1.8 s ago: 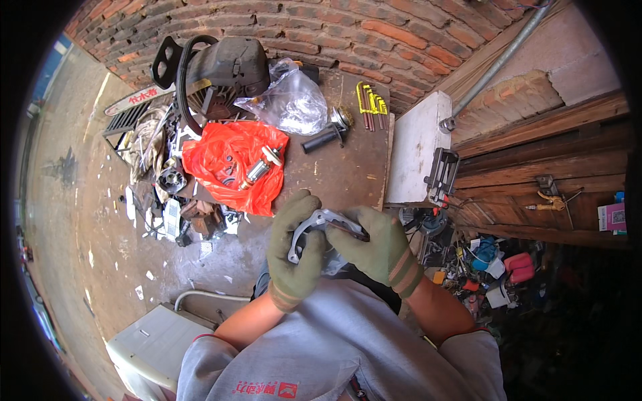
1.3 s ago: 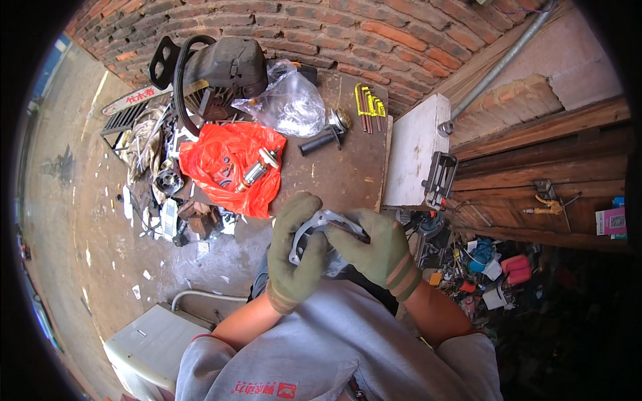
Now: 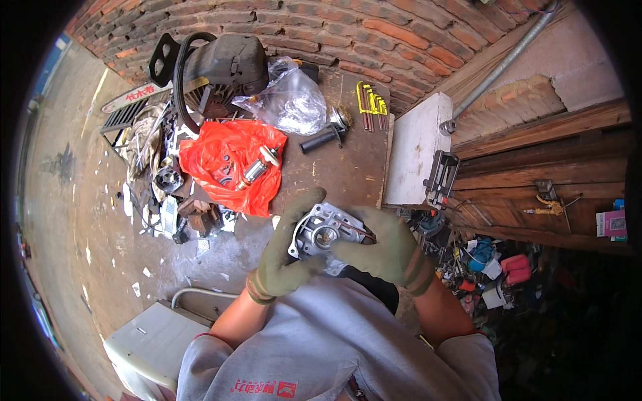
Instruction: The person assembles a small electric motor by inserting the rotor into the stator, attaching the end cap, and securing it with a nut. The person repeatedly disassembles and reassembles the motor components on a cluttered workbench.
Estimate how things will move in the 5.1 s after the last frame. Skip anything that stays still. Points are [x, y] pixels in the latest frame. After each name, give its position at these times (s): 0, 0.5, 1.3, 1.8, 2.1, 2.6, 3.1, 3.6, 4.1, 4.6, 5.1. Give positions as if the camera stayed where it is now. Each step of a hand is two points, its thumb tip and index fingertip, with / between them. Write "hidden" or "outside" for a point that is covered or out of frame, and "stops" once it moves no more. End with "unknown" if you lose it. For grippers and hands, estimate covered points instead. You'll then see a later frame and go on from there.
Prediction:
silver metal end cap housing: [324, 235] [318, 235] [272, 223] [286, 200] [241, 208] [202, 199] [220, 200] [216, 196] [213, 200] [230, 202] [285, 195]
motor rotor with white fan: [257, 168] [257, 168] [257, 168] [257, 168] [257, 168] [257, 168] [282, 176] [272, 178] [288, 172] [310, 190] [347, 223]
thin reddish hex key: [356, 231] [344, 231] [352, 181] [355, 164] stops
left hand: [321, 262]/[314, 195] [308, 234]/[308, 201] [238, 214]/[264, 201] [279, 226]/[272, 182] [271, 231]/[244, 193] [222, 208]/[225, 197] [227, 221]/[210, 182] [200, 213]/[217, 186] [201, 219]/[219, 185] [214, 230]/[233, 190] [271, 228]/[260, 175]
right hand: [337, 244]/[332, 215] [331, 237]/[333, 220] [346, 176]/[353, 161] [285, 237]/[289, 190] [262, 241]/[254, 195] [256, 179]/[260, 186] [270, 166]/[280, 174] [274, 169]/[270, 163] [270, 168]/[274, 166] [298, 212]/[302, 167] [337, 244]/[324, 213]

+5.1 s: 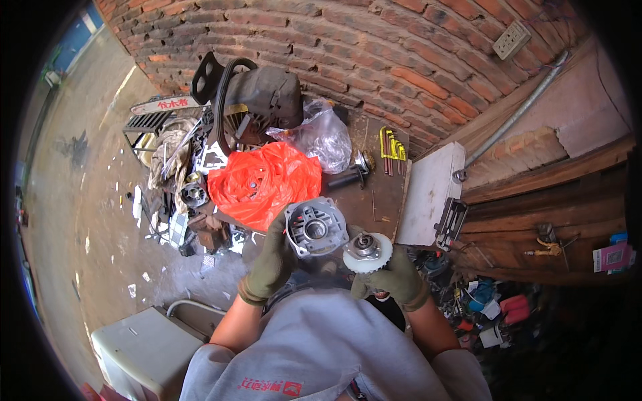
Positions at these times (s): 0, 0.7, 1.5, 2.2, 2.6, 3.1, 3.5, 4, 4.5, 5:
silver metal end cap housing: [315, 229] [310, 260] [325, 274] [323, 273] [325, 273] [316, 269] [318, 273] [323, 276] [330, 278] [328, 279]
motor rotor with white fan: [369, 259] [386, 282] [375, 292] [363, 289] [363, 290] [370, 292] [370, 298] [389, 302] [382, 306] [377, 305]
left hand: [301, 256]/[292, 207] [318, 306]/[306, 222] [328, 296]/[339, 233] [321, 299]/[344, 233] [326, 298]/[348, 236] [318, 297]/[340, 233] [321, 300]/[341, 233] [320, 305]/[343, 236] [327, 308]/[351, 238] [327, 310]/[352, 240]
right hand: [359, 275]/[348, 248] [375, 312]/[366, 269] [366, 313]/[365, 285] [354, 308]/[356, 279] [354, 308]/[356, 280] [383, 320]/[371, 269] [381, 324]/[375, 274] [393, 326]/[393, 280] [389, 331]/[382, 282] [378, 332]/[381, 282]

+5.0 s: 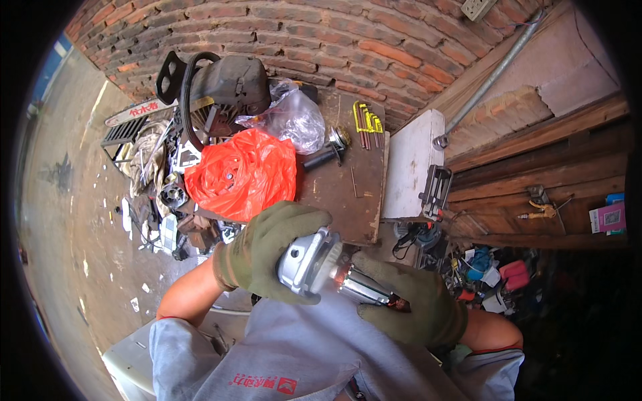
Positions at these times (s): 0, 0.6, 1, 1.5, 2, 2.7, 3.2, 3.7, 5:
silver metal end cap housing: [306, 262] [306, 267] [307, 278] [305, 276] [306, 278] [305, 281] [302, 278] [304, 281] [297, 273]
motor rotor with white fan: [361, 284] [359, 287] [355, 293] [352, 293] [355, 293] [360, 290] [354, 289] [354, 296] [349, 279]
left hand: [311, 295]/[325, 217] [308, 302]/[329, 223] [305, 310]/[331, 246] [306, 311]/[327, 241] [308, 309]/[329, 239] [310, 319]/[327, 246] [310, 316]/[317, 240] [308, 317]/[326, 244] [301, 306]/[310, 232]
right hand: [367, 313]/[363, 259] [365, 310]/[357, 261] [362, 313]/[353, 268] [356, 317]/[353, 270] [361, 314]/[355, 273] [366, 312]/[352, 276] [363, 306]/[348, 272] [362, 315]/[351, 278] [356, 288]/[342, 263]

